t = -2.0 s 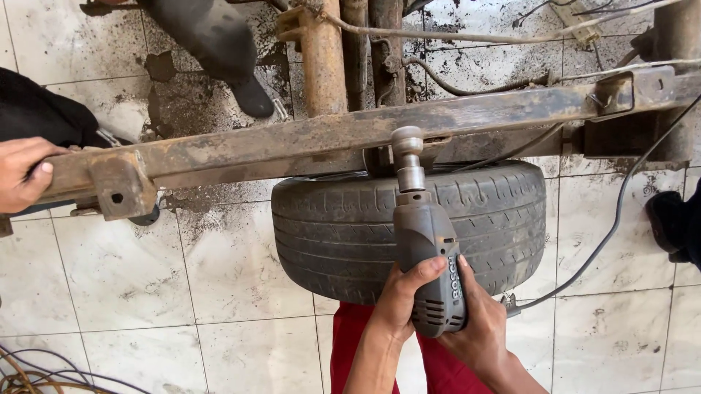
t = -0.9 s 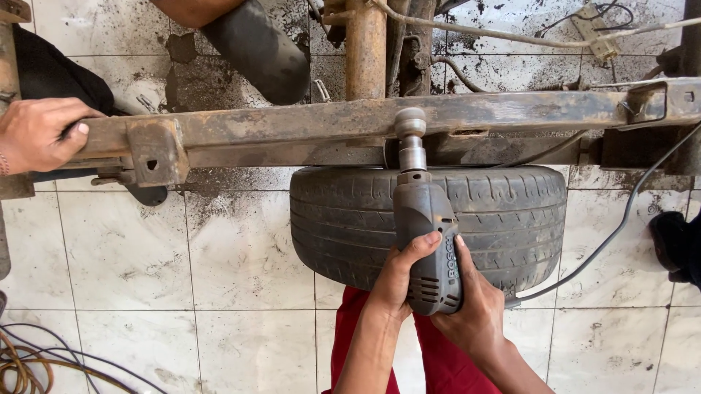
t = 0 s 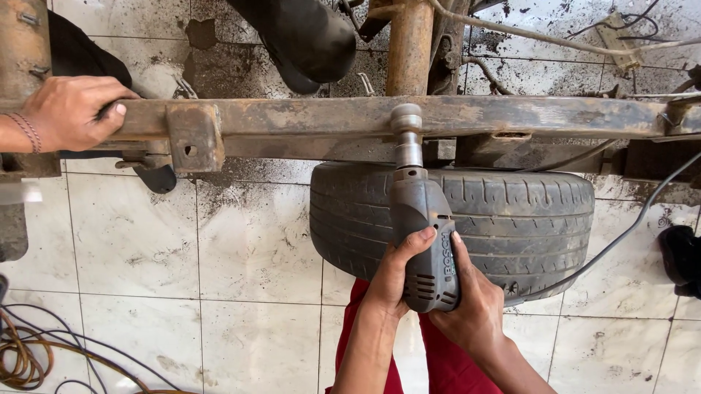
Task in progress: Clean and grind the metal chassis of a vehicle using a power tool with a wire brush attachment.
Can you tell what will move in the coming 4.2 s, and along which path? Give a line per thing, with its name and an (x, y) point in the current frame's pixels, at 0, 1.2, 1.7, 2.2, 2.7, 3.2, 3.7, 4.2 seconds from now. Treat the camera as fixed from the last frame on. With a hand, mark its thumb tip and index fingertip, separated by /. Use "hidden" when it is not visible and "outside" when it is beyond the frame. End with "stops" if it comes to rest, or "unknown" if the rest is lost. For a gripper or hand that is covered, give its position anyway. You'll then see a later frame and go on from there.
gray Bosch drill with wire brush: (421, 216) (419, 204) (431, 201) (440, 200) (430, 200) (484, 208) (443, 212) (430, 215)
left hand: (424, 233)/(443, 228) (422, 217)/(443, 221) (435, 216)/(453, 220) (443, 214)/(459, 222) (433, 211)/(448, 212) (488, 223)/(496, 235) (448, 228)/(459, 229) (437, 235)/(448, 232)
right hand: (423, 294)/(461, 234) (433, 285)/(459, 219) (440, 283)/(473, 219) (449, 285)/(479, 219) (441, 280)/(470, 214) (470, 292)/(527, 232) (453, 299)/(483, 233) (442, 300)/(474, 234)

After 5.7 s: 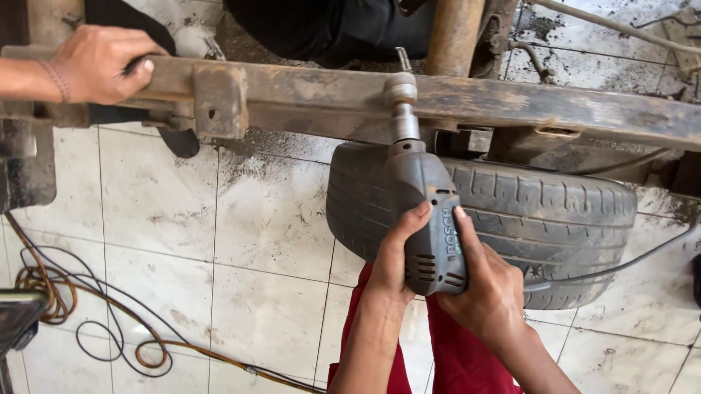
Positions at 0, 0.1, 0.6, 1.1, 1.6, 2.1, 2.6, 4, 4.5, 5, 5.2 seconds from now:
gray Bosch drill with wire brush: (422, 192) (415, 189) (367, 186) (342, 166) (307, 176) (271, 165) (288, 176) (325, 178) (329, 177) (342, 173) (350, 173)
left hand: (418, 211)/(444, 208) (411, 211)/(436, 206) (361, 209)/(394, 196) (333, 185)/(374, 172) (296, 194)/(339, 178) (254, 181)/(305, 166) (276, 194)/(321, 177) (315, 196)/(360, 186) (321, 196)/(363, 186) (333, 190)/(375, 184) (342, 190)/(386, 187)
right hand: (436, 281)/(463, 207) (431, 279)/(456, 203) (403, 271)/(406, 198) (390, 250)/(381, 175) (363, 252)/(341, 178) (336, 243)/(302, 167) (345, 253)/(320, 182) (375, 259)/(361, 187) (378, 260)/(366, 187) (389, 255)/(380, 185) (393, 254)/(388, 184)

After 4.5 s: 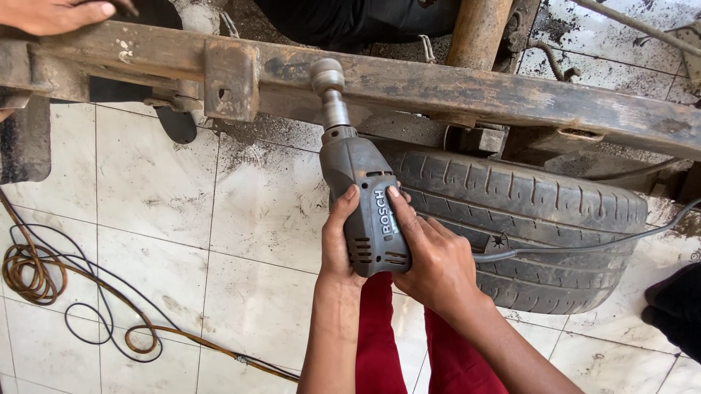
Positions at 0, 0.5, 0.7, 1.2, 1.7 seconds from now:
gray Bosch drill with wire brush: (357, 173) (371, 170) (379, 170) (389, 172) (402, 171)
left hand: (351, 192)/(389, 184) (363, 187)/(401, 183) (372, 187)/(413, 187) (384, 187)/(421, 185) (398, 188)/(428, 186)
right hand: (399, 262)/(397, 186) (411, 257)/(412, 184) (416, 255)/(421, 183) (419, 261)/(431, 187) (429, 264)/(446, 189)

